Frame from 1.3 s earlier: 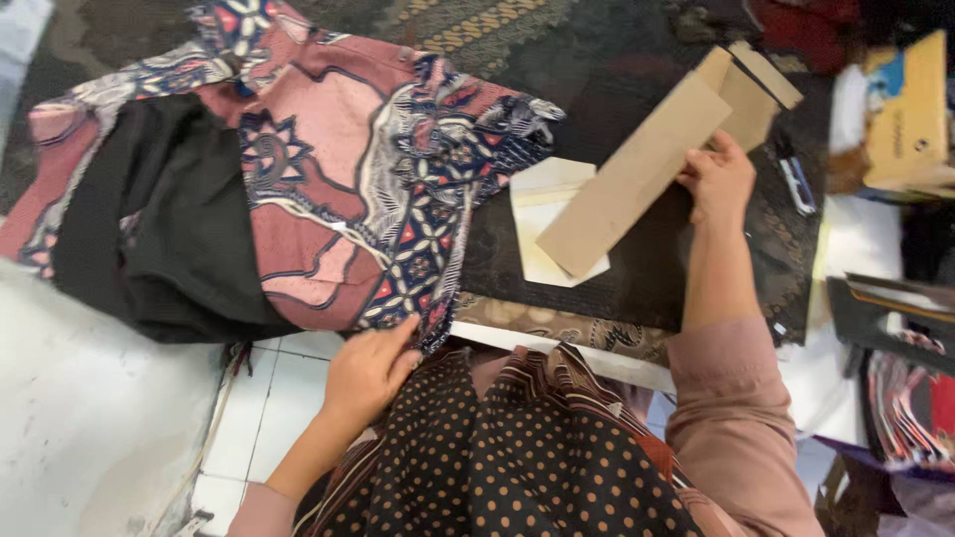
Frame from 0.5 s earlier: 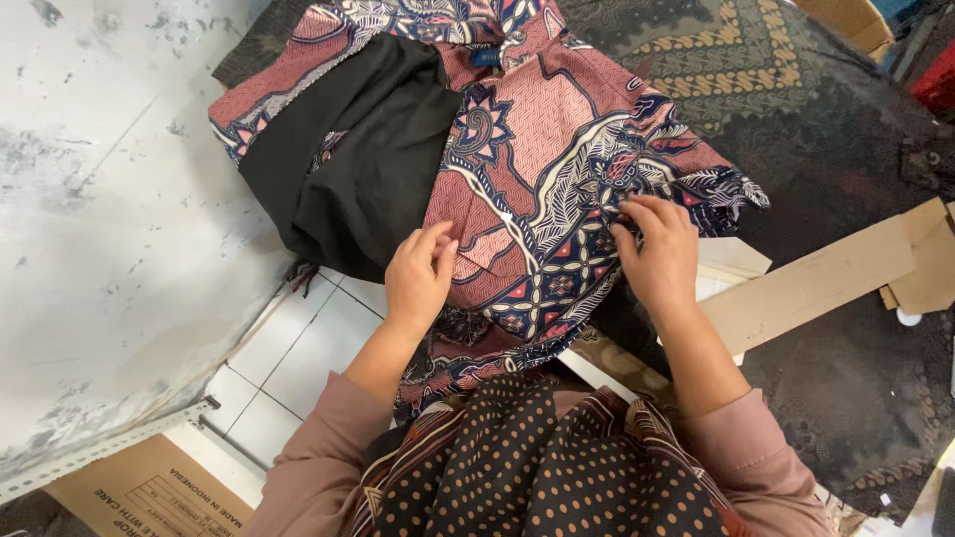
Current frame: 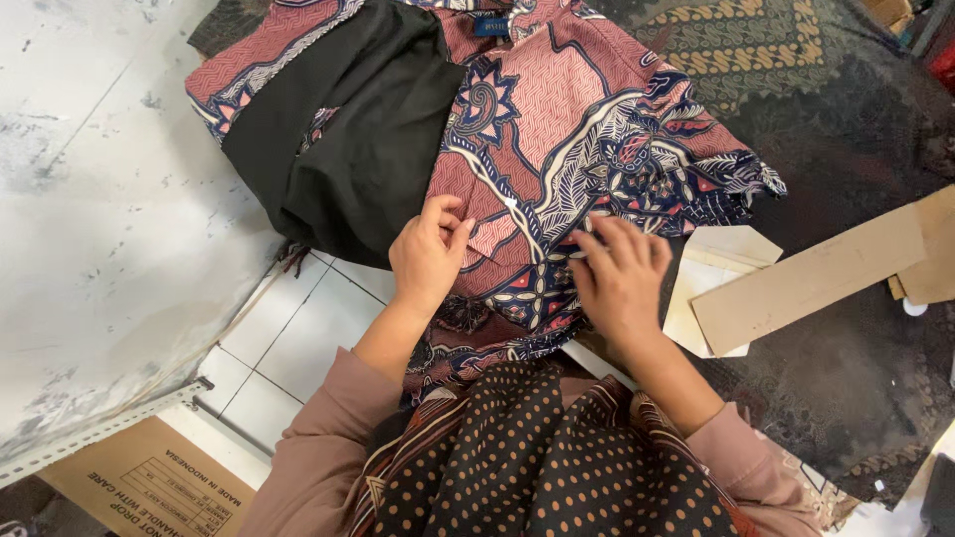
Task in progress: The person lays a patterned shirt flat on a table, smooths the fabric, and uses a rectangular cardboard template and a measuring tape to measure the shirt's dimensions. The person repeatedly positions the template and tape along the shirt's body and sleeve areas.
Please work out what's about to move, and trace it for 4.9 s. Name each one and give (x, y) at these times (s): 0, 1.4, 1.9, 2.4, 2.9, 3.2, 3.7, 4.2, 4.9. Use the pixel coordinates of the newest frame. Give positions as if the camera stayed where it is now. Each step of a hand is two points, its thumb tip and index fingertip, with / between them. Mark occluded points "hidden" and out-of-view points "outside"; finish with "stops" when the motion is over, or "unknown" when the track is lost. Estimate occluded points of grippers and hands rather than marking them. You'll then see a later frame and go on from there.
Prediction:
pink and navy patterned shirt with black lining: (470, 157) (472, 158) (463, 157) (463, 156) (452, 158) (461, 153) (466, 139) (464, 128) (467, 124)
long rectangular cardboard template: (809, 279) (814, 273) (793, 252) (808, 246) (728, 183) (536, 160) (533, 143) (536, 133) (536, 133)
left hand: (470, 221)/(456, 204) (525, 294)/(522, 277) (576, 344)/(581, 302) (560, 133)/(568, 86) (535, 55)/(554, 31) (521, 23)/outside (522, 29)/outside (522, 31)/outside (527, 36)/(555, 21)
right hand: (576, 260)/(579, 231) (797, 269)/(859, 254) (825, 261)/(882, 241) (823, 223)/(882, 203) (771, 171)/(839, 96) (563, 110)/(587, 60) (560, 99)/(585, 55) (566, 96)/(594, 45) (565, 96)/(588, 51)

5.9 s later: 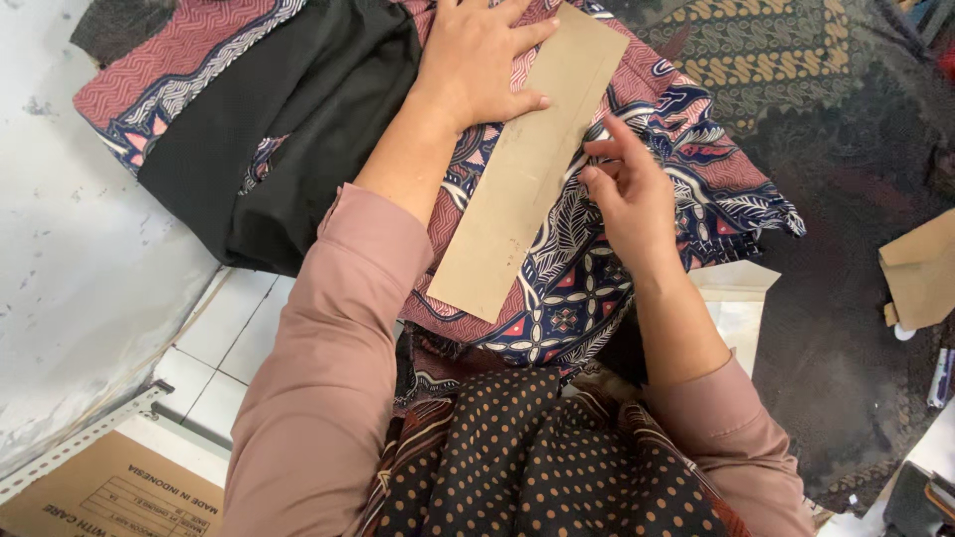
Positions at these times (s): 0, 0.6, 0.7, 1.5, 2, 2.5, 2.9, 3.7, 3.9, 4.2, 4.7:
pink and navy patterned shirt with black lining: (440, 149) (440, 149) (440, 149) (435, 171) (437, 181) (514, 208) (747, 285) stops
long rectangular cardboard template: (528, 163) (529, 163) (526, 165) (499, 195) (493, 207) (821, 265) (837, 259) (836, 237) stops
left hand: (547, 105)/(551, 24) (546, 106)/(556, 26) (543, 107)/(553, 27) outside (477, 1)/outside outside (535, 36)/outside (651, 370)/(692, 347) (655, 374)/(696, 351) (655, 375)/(696, 353) (642, 375)/(681, 354)
right hand: (588, 170)/(608, 115) (484, 334)/(473, 291) (488, 328)/(473, 292) (498, 356)/(478, 332) (502, 341)/(494, 332) (841, 358)/(884, 360) (787, 383)/(809, 360) outside outside outside outside

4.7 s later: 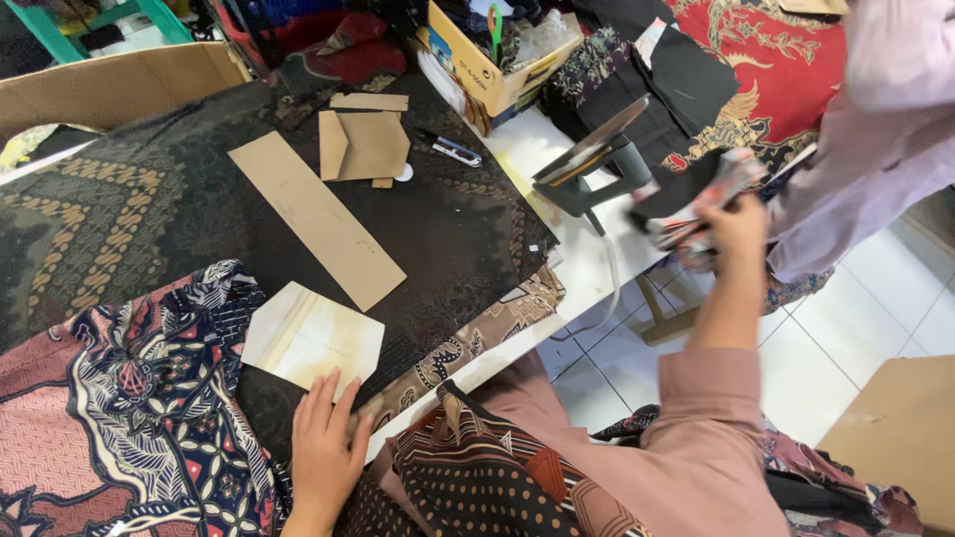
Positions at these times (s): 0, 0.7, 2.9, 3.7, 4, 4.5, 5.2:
pink and navy patterned shirt with black lining: (104, 440) (104, 440) (104, 440) (104, 440) (104, 440) (104, 440) outside
cream pocket-shaped template: (312, 340) (312, 340) (312, 340) (326, 327) (356, 314) (370, 301) (370, 301)
bundle of patterned and black fabric pieces: (707, 209) outside hidden hidden hidden hidden hidden
left hand: (364, 418)/(352, 381) (289, 463)/(245, 434) (286, 469)/(270, 436) outside outside outside outside
right hand: (700, 206)/(715, 195) outside unknown

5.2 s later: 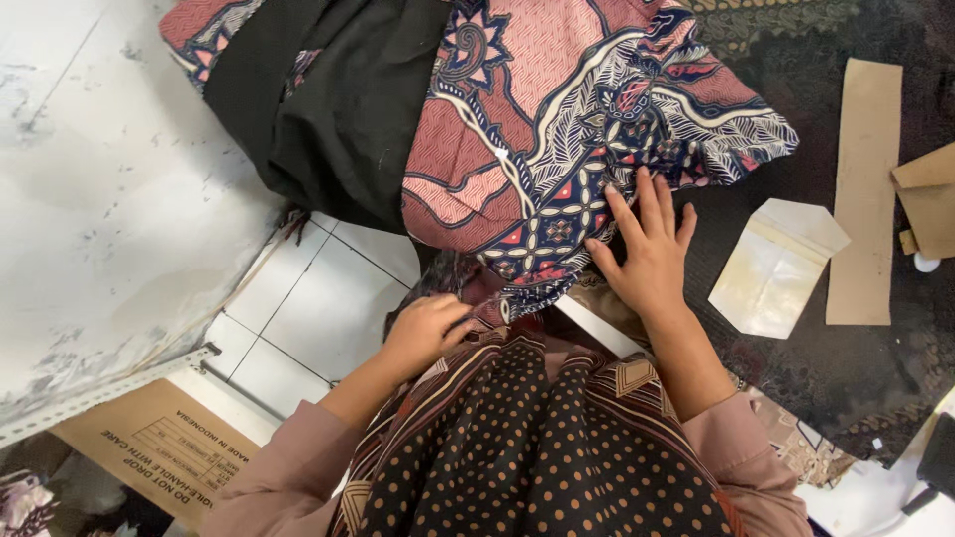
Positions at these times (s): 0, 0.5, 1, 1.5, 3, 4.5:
pink and navy patterned shirt with black lining: (455, 112) (460, 128) (471, 116) stops
left hand: (475, 328)/(470, 311) (501, 282)/(495, 272) (488, 99)/(479, 102) (489, 111)/(479, 116) (498, 125)/(503, 111) (528, 186)/(520, 121)
right hand: (589, 245)/(607, 190) (598, 301)/(573, 272) (577, 188)/(582, 155) (556, 171)/(573, 130) (570, 129)/(581, 131) (546, 158)/(549, 124)

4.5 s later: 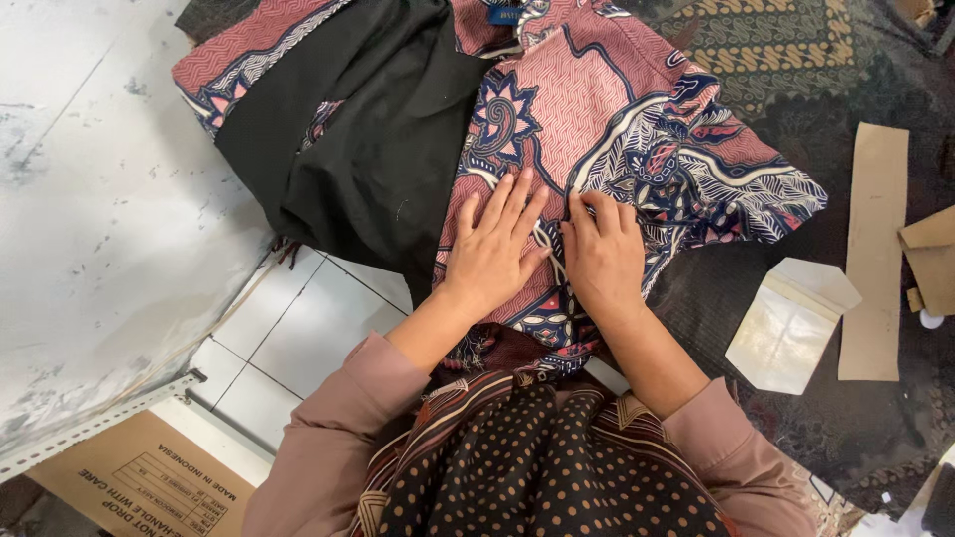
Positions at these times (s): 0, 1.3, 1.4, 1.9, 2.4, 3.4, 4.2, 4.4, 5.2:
long rectangular cardboard template: (874, 252) (874, 252) (874, 252) (874, 252) (881, 237) (568, 222) (567, 176) (569, 173) (573, 164)
left hand: (545, 250)/(542, 188) (501, 235)/(493, 221) (487, 242)/(475, 240) (474, 246)/(458, 245) (453, 285)/(444, 264) (526, 320)/(519, 252) (529, 285)/(525, 228) (528, 284)/(525, 231) (536, 283)/(530, 232)
right hand: (565, 225)/(571, 194) (541, 227)/(533, 180) (529, 232)/(525, 179) (528, 239)/(541, 171) (872, 309)/(922, 311) (597, 248)/(642, 185) (555, 99)/(591, 44) (559, 95)/(598, 45) (564, 85)/(597, 34)

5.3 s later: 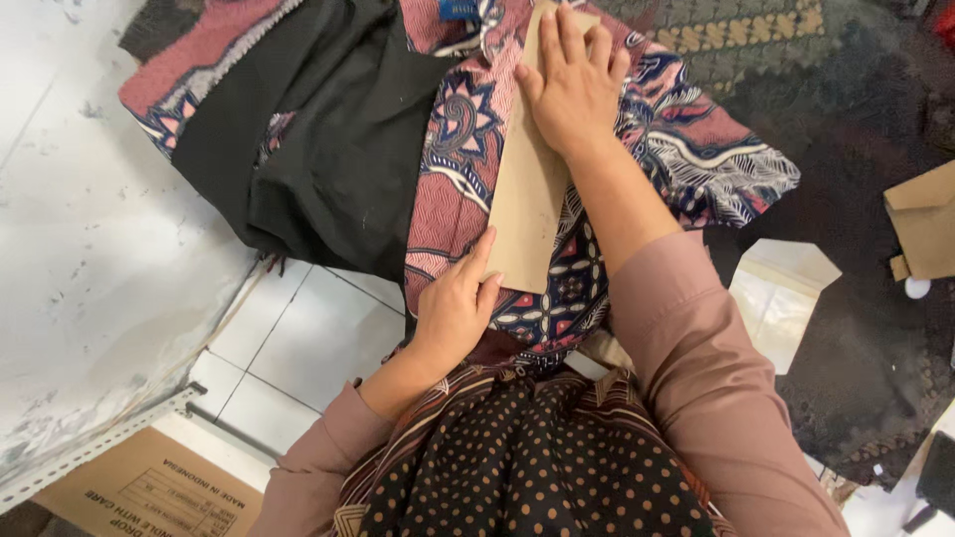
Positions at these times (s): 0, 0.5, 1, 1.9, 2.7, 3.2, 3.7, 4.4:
long rectangular cardboard template: (534, 149) (540, 147) (537, 147) (553, 143) stops
left hand: (500, 277)/(490, 226) (498, 278)/(488, 229) (497, 277)/(489, 234) (510, 261)/(527, 217) (514, 258)/(528, 217) (517, 258)/(528, 217) stops
right hand: (521, 69)/(552, 12) (530, 98)/(551, 24) (529, 104)/(550, 23) (547, 86)/(558, 32) (596, 72)/(583, 23) (578, 81)/(575, 34) (549, 91)/(566, 41) (548, 91)/(565, 41)

